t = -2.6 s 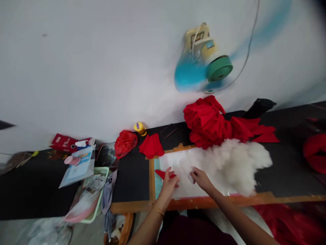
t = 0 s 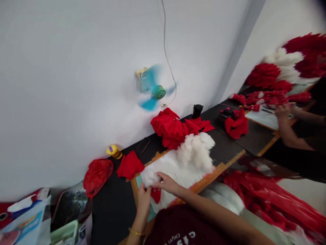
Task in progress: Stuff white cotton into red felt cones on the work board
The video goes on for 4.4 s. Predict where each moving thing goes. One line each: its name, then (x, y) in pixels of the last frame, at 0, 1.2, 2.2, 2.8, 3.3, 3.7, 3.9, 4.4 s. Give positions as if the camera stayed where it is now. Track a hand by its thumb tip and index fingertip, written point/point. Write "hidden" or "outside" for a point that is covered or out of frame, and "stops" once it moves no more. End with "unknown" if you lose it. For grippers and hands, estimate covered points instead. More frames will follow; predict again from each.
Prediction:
white cotton tuft: (151, 178) (158, 186) (158, 188) (159, 184) (156, 186) (159, 184) stops
right hand: (155, 183)/(156, 181) (162, 181)/(163, 183) (164, 183)/(163, 184) (165, 178)/(164, 178) (162, 187)/(159, 177) (164, 179)/(166, 178) (162, 181)/(166, 180) (166, 191)/(164, 166)

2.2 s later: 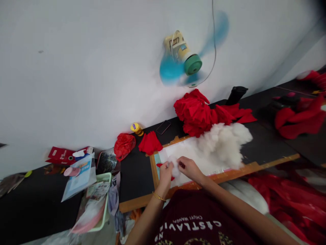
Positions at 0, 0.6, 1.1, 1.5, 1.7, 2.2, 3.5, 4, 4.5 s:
red felt cone: (166, 171) (166, 171) (166, 171) (166, 171) (166, 171) (166, 171) (167, 161) (169, 163) (165, 164)
white cotton tuft: (175, 168) (176, 166) (173, 166) (176, 165) (178, 165) (178, 166) (190, 171) (179, 178) (179, 174)
right hand: (181, 166)/(180, 166) (182, 161)/(181, 161) (178, 169)/(176, 159) (181, 162)/(184, 162) (179, 164)/(183, 163) (183, 173)/(182, 150) (191, 165)/(190, 168) (176, 174)/(177, 177) (172, 170)/(171, 173)

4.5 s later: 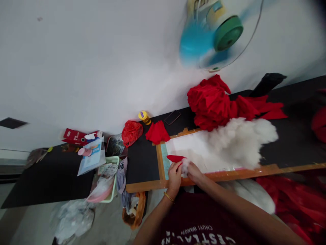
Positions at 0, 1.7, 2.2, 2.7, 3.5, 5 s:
red felt cone: (176, 159) (166, 173) (169, 182) (154, 183) (145, 183) (152, 170)
left hand: (180, 165)/(183, 162) (165, 156)/(165, 153) (176, 160)/(170, 151) (172, 164)/(166, 152) (160, 155)/(164, 153) (159, 153)/(163, 152)
right hand: (178, 162)/(177, 164) (177, 168)/(175, 160) (176, 164)/(173, 164) (170, 165)/(168, 169) (166, 167)/(163, 166) (172, 166)/(167, 165)

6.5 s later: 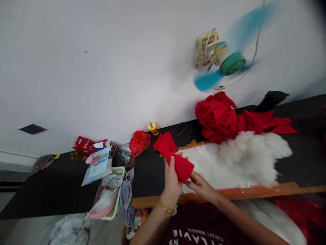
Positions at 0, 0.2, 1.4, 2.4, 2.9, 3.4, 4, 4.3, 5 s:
red felt cone: (181, 167) (183, 167) (179, 164) (196, 165) (239, 179) (319, 137) stops
red felt cone: hidden hidden hidden hidden hidden hidden hidden (214, 127) (195, 169)
left hand: (173, 156)/(176, 152) (178, 157)/(179, 154) (180, 158)/(177, 156) (197, 175)/(195, 166) (207, 179)/(199, 167) (203, 179)/(197, 179) (201, 185)/(198, 185) (189, 178)/(188, 179) (193, 172)/(194, 166)
right hand: (184, 182)/(176, 168) (185, 182)/(176, 172) (194, 169)/(190, 168) (195, 172)/(193, 174) (240, 178)/(238, 181) (307, 147)/(302, 145) (213, 120)/(217, 115) (215, 126)/(213, 124) (200, 169)/(196, 167)

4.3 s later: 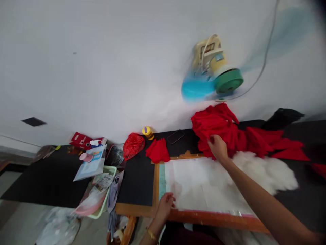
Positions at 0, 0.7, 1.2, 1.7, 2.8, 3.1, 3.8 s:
red felt cone: (209, 144) (182, 187) (173, 187) (183, 188) (181, 189) (183, 193) (176, 182)
white cotton tuft: hidden hidden (210, 172) (188, 201) (189, 195) (193, 194) hidden
left hand: (174, 195)/(173, 195) (179, 190)/(181, 183) (174, 192)/(177, 188) (183, 189)/(184, 186) (186, 196)/(185, 192) (187, 200)/(185, 191) (167, 178)/(165, 173)
right hand: (210, 143)/(209, 139) (188, 188)/(183, 185) (205, 169)/(203, 165) (190, 201)/(192, 204) (188, 193)/(187, 193) (191, 194)/(189, 191) (176, 184)/(174, 180)

